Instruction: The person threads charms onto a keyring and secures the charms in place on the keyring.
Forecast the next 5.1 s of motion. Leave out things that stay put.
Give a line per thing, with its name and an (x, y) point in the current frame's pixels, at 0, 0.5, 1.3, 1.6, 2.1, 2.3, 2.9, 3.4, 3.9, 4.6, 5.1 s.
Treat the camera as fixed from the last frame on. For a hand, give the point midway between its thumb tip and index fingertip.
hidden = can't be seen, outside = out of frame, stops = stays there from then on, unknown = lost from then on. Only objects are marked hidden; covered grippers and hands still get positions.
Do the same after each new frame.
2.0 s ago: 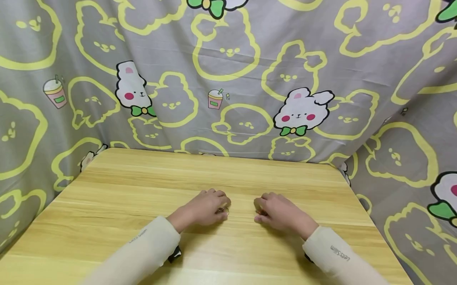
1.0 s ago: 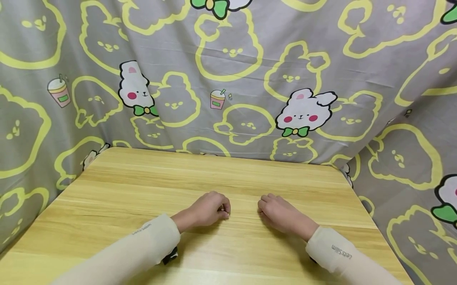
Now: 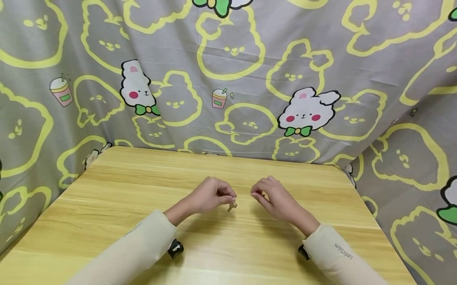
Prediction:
metal keyring with key: (233, 204) (235, 200) (239, 188) (238, 188) (238, 188) (238, 189) (242, 185) (244, 176) (244, 175) (242, 182) (239, 180)
left hand: (235, 202) (238, 195) (240, 183) (240, 182) (241, 183) (241, 184) (247, 179) (247, 179) (245, 176) (242, 176) (241, 174)
right hand: (252, 196) (249, 186) (246, 183) (246, 183) (246, 184) (245, 185) (249, 178) (251, 175) (252, 175) (248, 178) (247, 179)

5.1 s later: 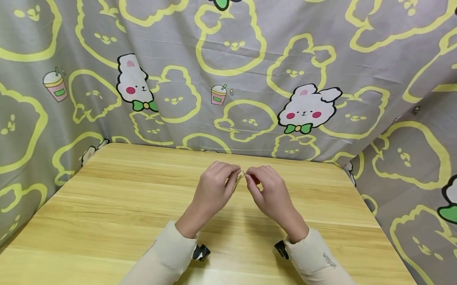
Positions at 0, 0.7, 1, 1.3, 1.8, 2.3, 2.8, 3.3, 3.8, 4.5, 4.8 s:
metal keyring with key: (239, 179) (238, 181) (238, 181) (239, 182) (238, 181) (237, 182) (236, 183) (237, 184) (236, 184) (234, 180) (231, 188)
left hand: (240, 172) (241, 174) (240, 174) (241, 173) (241, 173) (239, 174) (240, 175) (239, 176) (240, 176) (236, 173) (235, 182)
right hand: (247, 177) (246, 179) (246, 179) (246, 179) (245, 179) (245, 180) (245, 180) (245, 180) (245, 180) (243, 182) (241, 190)

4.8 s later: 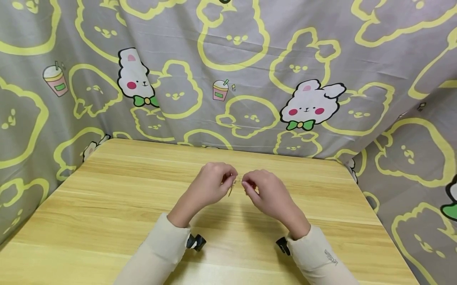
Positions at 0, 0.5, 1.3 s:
metal keyring with key: (233, 184) (232, 218) (232, 219)
small blue charm: (247, 187) (252, 224) (252, 221)
left hand: (236, 179) (232, 211) (232, 212)
right hand: (242, 187) (247, 220) (246, 220)

